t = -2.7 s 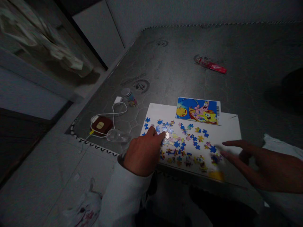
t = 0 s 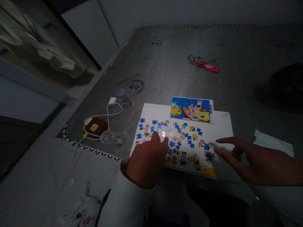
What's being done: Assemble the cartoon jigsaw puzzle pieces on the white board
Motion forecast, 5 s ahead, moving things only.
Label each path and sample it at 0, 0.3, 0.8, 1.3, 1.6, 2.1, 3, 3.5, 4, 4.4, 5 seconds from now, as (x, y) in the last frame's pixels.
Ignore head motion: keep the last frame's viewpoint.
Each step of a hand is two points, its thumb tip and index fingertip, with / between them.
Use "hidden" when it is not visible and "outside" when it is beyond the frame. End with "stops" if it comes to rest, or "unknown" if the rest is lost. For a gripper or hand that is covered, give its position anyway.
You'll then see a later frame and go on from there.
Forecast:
left hand: (162, 148)/(166, 143) (159, 146)/(163, 137) (162, 145)/(165, 136) (161, 148)/(167, 138) (165, 145)/(170, 138) (171, 143)/(173, 133) (166, 147)/(179, 133) (171, 147)/(184, 136) (176, 158)/(179, 150) (175, 155)/(177, 153) (163, 150)/(165, 143)
right hand: (219, 147)/(213, 143) (218, 147)/(213, 143) (221, 148)/(213, 142) (217, 146)/(214, 142) (217, 148)/(214, 143) (216, 148)/(214, 143) (216, 147)/(214, 142) (214, 148)/(212, 141) stops

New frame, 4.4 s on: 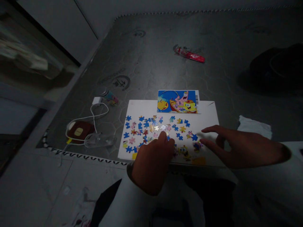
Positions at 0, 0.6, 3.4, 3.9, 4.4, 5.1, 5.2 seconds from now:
left hand: (165, 150)/(168, 147) (152, 146)/(154, 139) (127, 146)/(120, 147) (127, 141)/(119, 144) (129, 147)/(121, 146) (137, 145)/(131, 145) (137, 144)/(131, 145)

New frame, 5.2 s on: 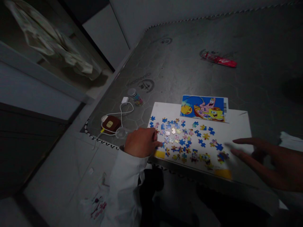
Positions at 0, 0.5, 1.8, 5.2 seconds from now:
left hand: (158, 143)/(153, 142) (162, 142)/(156, 141) (170, 144)/(169, 146) (151, 128)/(151, 125)

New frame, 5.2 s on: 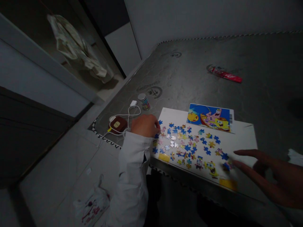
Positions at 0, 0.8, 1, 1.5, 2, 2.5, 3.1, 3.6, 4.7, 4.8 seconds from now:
red and yellow puzzle piece: (163, 134) (163, 134) (163, 134) (163, 134) (163, 134) (166, 136) (165, 135) (165, 135) (176, 131) (189, 137)
left hand: (158, 131)/(158, 129) (160, 137)/(160, 132) (160, 139)/(159, 135) (158, 138)/(161, 134) (159, 137)/(161, 132) (162, 137)/(162, 134) (161, 135)/(164, 133) (162, 136)/(164, 133) (174, 131)/(175, 131) (185, 138)/(187, 139)
right hand: (242, 161)/(231, 153) (235, 158)/(231, 153) (237, 158)/(232, 153) (236, 156)/(230, 152) (238, 156)/(233, 153) (240, 157)/(232, 153) (236, 157)/(231, 153) (237, 156)/(231, 153) (231, 157)/(228, 153) (221, 160)/(224, 159)

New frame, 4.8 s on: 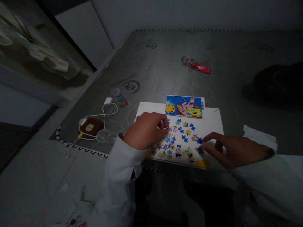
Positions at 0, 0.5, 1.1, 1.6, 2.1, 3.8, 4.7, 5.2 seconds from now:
red and yellow puzzle piece: (168, 129) hidden hidden hidden hidden (190, 147) stops
blue puzzle piece with a multicolored edge: (201, 149) hidden hidden hidden hidden (201, 149) (199, 143) (204, 146)
left hand: (164, 131)/(166, 131) (186, 142)/(189, 140) (185, 143)/(185, 143) (186, 145)/(186, 141) (186, 138)/(185, 142) (184, 145)/(183, 146) (177, 148)/(178, 144) (176, 145)/(177, 142)
right hand: (197, 145)/(200, 144) (193, 149)/(199, 151) (192, 152)/(195, 151) (192, 152)/(195, 150) (192, 152)/(194, 150) (198, 154)/(203, 155) (198, 154)/(197, 147) (206, 149)/(207, 149)

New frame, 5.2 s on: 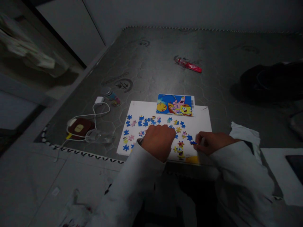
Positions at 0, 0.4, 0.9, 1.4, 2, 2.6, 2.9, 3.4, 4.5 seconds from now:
left hand: (167, 143)/(168, 140) (168, 145)/(169, 141) (168, 147)/(168, 142) (167, 149)/(169, 143) (158, 146)/(159, 137) (141, 135)/(141, 131) (138, 131)/(139, 128) (134, 125)/(133, 124) (120, 118)/(124, 113)
right hand: (197, 146)/(198, 146) (192, 151)/(195, 153) (192, 150)/(197, 153) (191, 151)/(198, 155) (191, 152)/(196, 156) (191, 151)/(196, 156) (189, 150)/(197, 155) (191, 149)/(197, 156) (189, 147)/(196, 154)

